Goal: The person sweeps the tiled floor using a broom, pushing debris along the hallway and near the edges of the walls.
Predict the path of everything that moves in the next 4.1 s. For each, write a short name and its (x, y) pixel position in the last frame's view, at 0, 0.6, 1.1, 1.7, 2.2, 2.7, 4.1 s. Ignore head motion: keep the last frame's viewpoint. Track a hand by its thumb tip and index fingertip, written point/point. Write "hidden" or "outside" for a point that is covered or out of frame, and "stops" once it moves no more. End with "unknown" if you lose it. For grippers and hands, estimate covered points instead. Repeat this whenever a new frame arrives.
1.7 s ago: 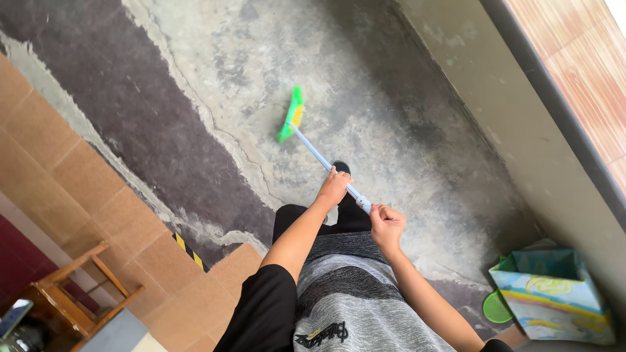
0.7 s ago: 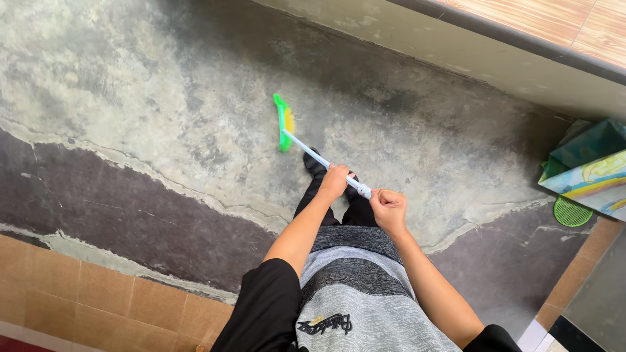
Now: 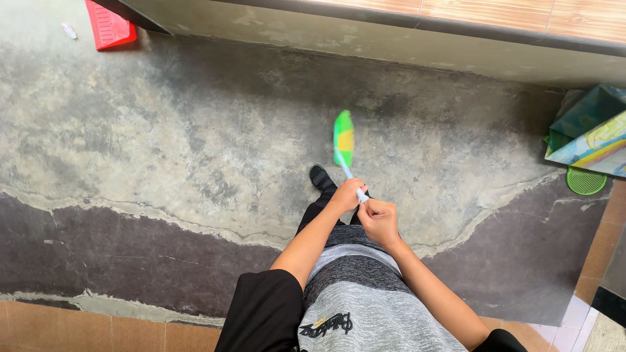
green and yellow broom with pale blue handle: (344, 166) (381, 162) (338, 157) (455, 130) (487, 113) (475, 85) (392, 66)
left hand: (366, 189)/(359, 192) (399, 193)/(392, 195) (379, 182)/(371, 186) (455, 159)/(447, 161) (505, 151)/(496, 154) (469, 117)/(460, 121) (436, 89)/(431, 95)
right hand: (362, 203)/(375, 216) (392, 206)/(399, 226) (403, 194)/(413, 212) (470, 165)/(486, 181) (588, 145)/(603, 168) (493, 121)/(512, 130) (481, 67)/(506, 82)

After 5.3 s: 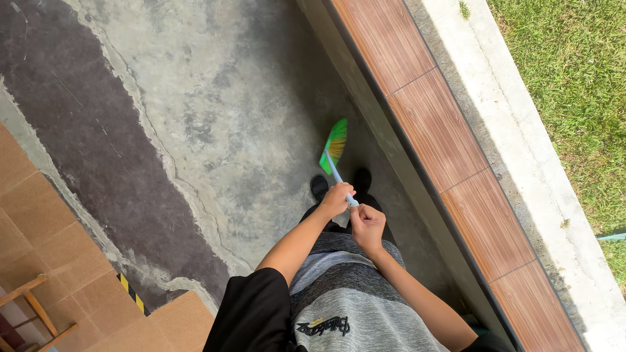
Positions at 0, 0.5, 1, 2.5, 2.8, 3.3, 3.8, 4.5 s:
green and yellow broom with pale blue handle: (334, 168) (338, 144) (329, 136) (253, 61) (263, 64) (193, 41) (249, 55) outside
left hand: (354, 193)/(347, 195) (380, 175)/(379, 176) (359, 152)/(353, 157) (316, 91)/(312, 97) (298, 91)/(287, 98) (261, 70)/(262, 70) (287, 77)/(280, 85) (270, 4)/(265, 11)
right hand: (351, 207)/(362, 223) (410, 182)/(422, 203) (371, 156)/(387, 167) (311, 74)/(322, 88) (264, 83)/(275, 91) (263, 54)/(277, 60) (255, 69)/(265, 73) outside

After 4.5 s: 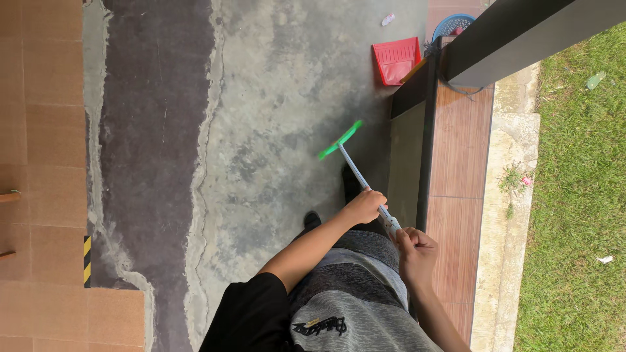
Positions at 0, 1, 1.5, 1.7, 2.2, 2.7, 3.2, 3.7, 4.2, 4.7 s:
green and yellow broom with pale blue handle: (354, 167) (327, 126) (303, 208) (294, 198) (313, 307) (280, 268) (314, 344) (279, 294) outside (219, 298)
left hand: (385, 207)/(377, 209) (383, 152)/(372, 160) (341, 181)/(346, 192) (330, 179)/(333, 189) (336, 250)/(342, 254) (311, 230)/(316, 231) (333, 280)/(337, 281) (304, 249)/(309, 252) (313, 287)/(312, 285) (255, 251)/(257, 252)
right hand: (398, 230)/(408, 250) (411, 161)/(428, 149) (356, 199)/(364, 190) (344, 219)/(349, 211) (340, 286)/(344, 274) (322, 285)/(330, 277) (330, 344)/(332, 333) (316, 318)/(317, 313) (296, 340)/(296, 330) (234, 319)/(234, 313)

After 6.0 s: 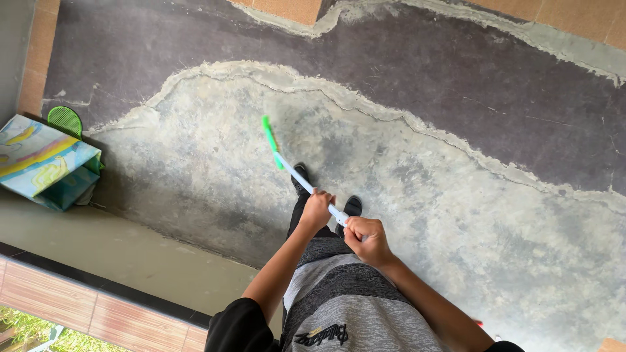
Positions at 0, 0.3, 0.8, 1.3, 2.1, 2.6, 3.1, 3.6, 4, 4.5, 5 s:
green and yellow broom with pale blue handle: (295, 174) (280, 151) (276, 121) (264, 107) (239, 119) (333, 58) (333, 52) outside outside outside outside
left hand: (333, 198)/(331, 203) (315, 179)/(316, 180) (314, 155)/(310, 161) (304, 143)/(302, 145) (284, 149)/(285, 151) (357, 105)/(350, 111) (360, 99)/(353, 105) (415, 57)/(402, 63) (323, 46)/(318, 52) (370, 28)/(363, 31) (301, 25)/(296, 31)
right hand: (344, 227)/(362, 238) (316, 185)/(329, 195) (279, 163)/(295, 171) (282, 135)/(288, 145) (275, 138)/(288, 149) (330, 89)/(344, 98) (371, 71)/(386, 80) (401, 13)/(420, 22) (343, 10)/(356, 21) outside outside

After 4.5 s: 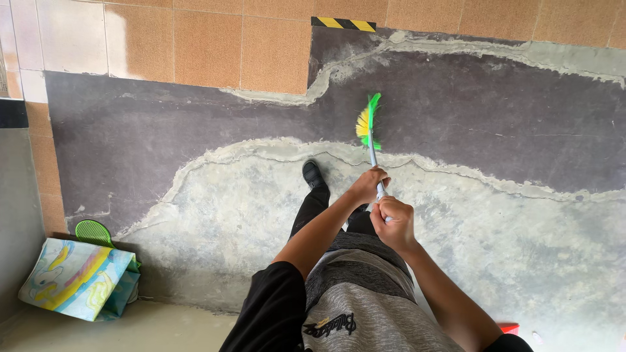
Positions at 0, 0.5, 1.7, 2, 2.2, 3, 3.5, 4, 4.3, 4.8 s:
green and yellow broom with pale blue handle: (372, 153) (276, 153) (333, 142) (340, 135) (300, 141) (385, 87) (383, 79) (394, 45) (326, 44) outside
left hand: (388, 183)/(382, 185) (316, 175)/(313, 181) (357, 171)/(355, 172) (365, 169)/(357, 174) (341, 170)/(334, 175) (405, 131)/(400, 134) (406, 124)/(405, 125) (411, 100)/(406, 100) (357, 99)/(361, 94) (396, 59)/(402, 54)
right hand: (374, 205)/(389, 219) (326, 197)/(341, 209) (341, 186)/(352, 199) (347, 194)/(364, 210) (342, 198)/(363, 212) (414, 141)/(440, 153) (437, 115)/(454, 130) (453, 91)/(478, 103) (406, 72)/(425, 84) (413, 6)/(436, 18)

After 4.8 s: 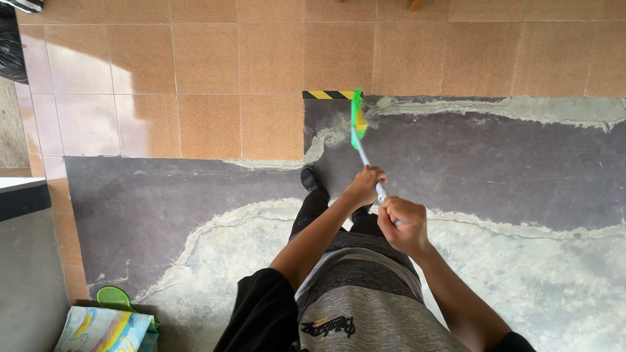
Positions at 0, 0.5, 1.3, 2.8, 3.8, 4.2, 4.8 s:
green and yellow broom with pale blue handle: (361, 151) (295, 144) (242, 132) (382, 10) outside outside outside
left hand: (377, 185)/(382, 182) (333, 176)/(333, 173) (288, 163)/(293, 159) (374, 81)/(379, 77) (283, 3)/(285, 1) outside (263, 45)/(265, 44)
right hand: (380, 209)/(399, 225) (337, 185)/(349, 200) (290, 165)/(306, 178) (362, 44)/(379, 57) outside outside outside

